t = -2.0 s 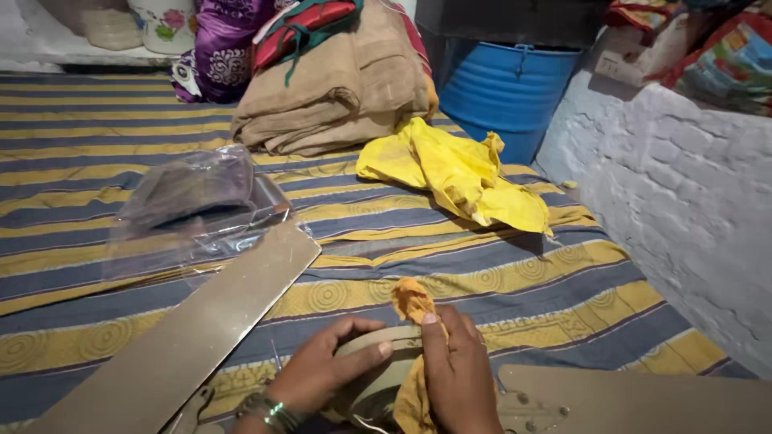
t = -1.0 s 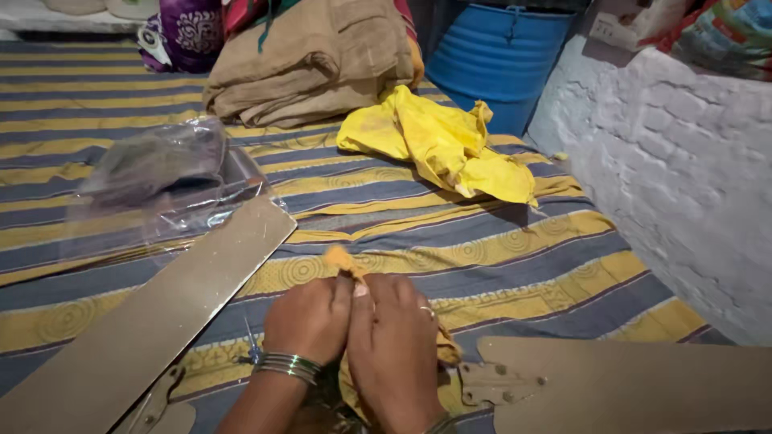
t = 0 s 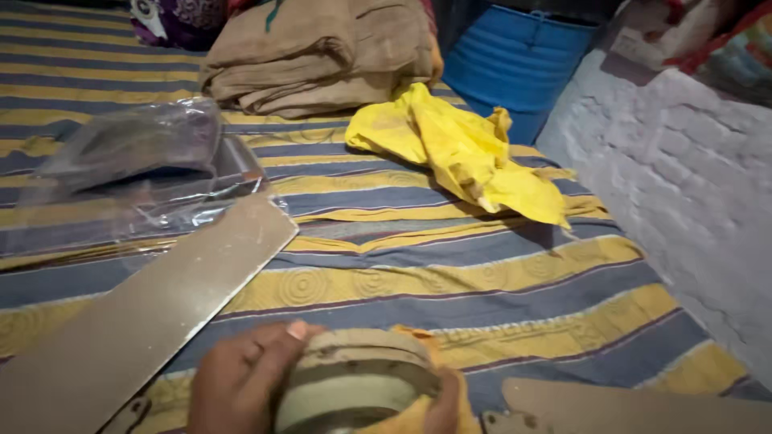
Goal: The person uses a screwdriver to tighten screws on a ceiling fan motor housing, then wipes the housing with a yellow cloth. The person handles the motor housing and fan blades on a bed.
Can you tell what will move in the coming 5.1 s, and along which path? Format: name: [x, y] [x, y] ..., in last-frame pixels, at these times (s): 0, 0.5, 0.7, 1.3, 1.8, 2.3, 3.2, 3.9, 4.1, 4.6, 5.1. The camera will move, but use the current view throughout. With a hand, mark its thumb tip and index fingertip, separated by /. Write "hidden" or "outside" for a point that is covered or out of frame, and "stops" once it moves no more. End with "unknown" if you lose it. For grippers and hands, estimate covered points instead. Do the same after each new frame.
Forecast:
round beige fan motor housing: [356, 386] [364, 366] [360, 375] [392, 409] [403, 426] outside [294, 415] outside outside outside outside
small orange-yellow wiping cloth: [422, 404] [427, 374] [404, 387] [419, 412] [366, 409] [446, 415] outside [310, 385] outside outside outside
left hand: [291, 334]/[311, 342] [279, 320]/[331, 323] [310, 314]/[343, 325] [366, 344]/[358, 357] [365, 342]/[361, 346] [412, 409]/[410, 404] [260, 360]/[269, 339] [211, 355]/[263, 343] [200, 348]/[260, 335] [183, 352]/[242, 328] [227, 338]/[255, 338]
right hand: [432, 352]/[407, 343] [476, 320]/[469, 317] [450, 319]/[432, 317] [441, 356]/[416, 353] [392, 363]/[383, 350] [436, 386]/[418, 384] [329, 376]/[338, 360] [300, 346]/[297, 351] [250, 398]/[266, 355] [216, 381]/[231, 371] outside

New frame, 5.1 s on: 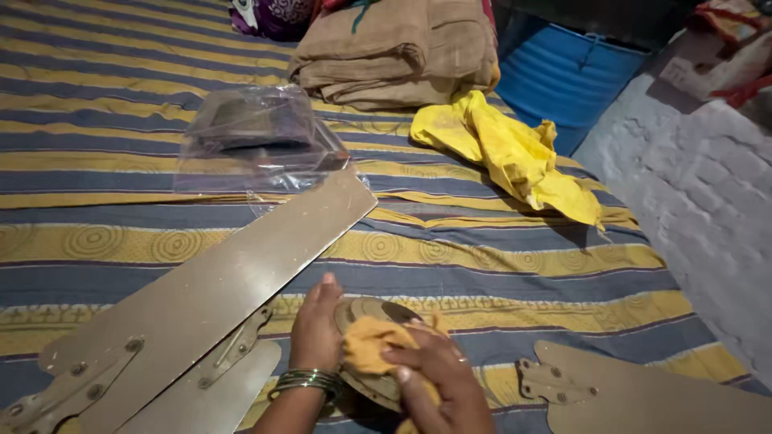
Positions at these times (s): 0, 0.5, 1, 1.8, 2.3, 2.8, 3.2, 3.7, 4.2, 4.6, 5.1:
round beige fan motor housing: [380, 356] [383, 352] [382, 350] [382, 346] [364, 335] [345, 323] [353, 324] [362, 342] [371, 361] [377, 351] hidden
small orange-yellow wiping cloth: [380, 346] [446, 356] [347, 341] [417, 333] [352, 364] [363, 352] [376, 351] [343, 356] [348, 319] [411, 338] [352, 362]
left hand: [328, 277]/[338, 285] [320, 282]/[336, 284] [290, 274]/[328, 278] [329, 296]/[317, 273] [321, 292]/[328, 281] [322, 293]/[326, 274] [322, 296]/[328, 277] [305, 283]/[324, 273] [314, 283]/[313, 271] [332, 297]/[329, 268] [321, 289]/[329, 270]
right hand: [399, 365]/[387, 347] [431, 311]/[419, 312] [330, 331]/[324, 313] [422, 309]/[421, 306] [335, 311]/[340, 306] [353, 291]/[368, 287] [378, 291]/[381, 290] [343, 311]/[346, 287] [336, 292]/[332, 297] [411, 298]/[399, 303] [336, 294]/[337, 291]

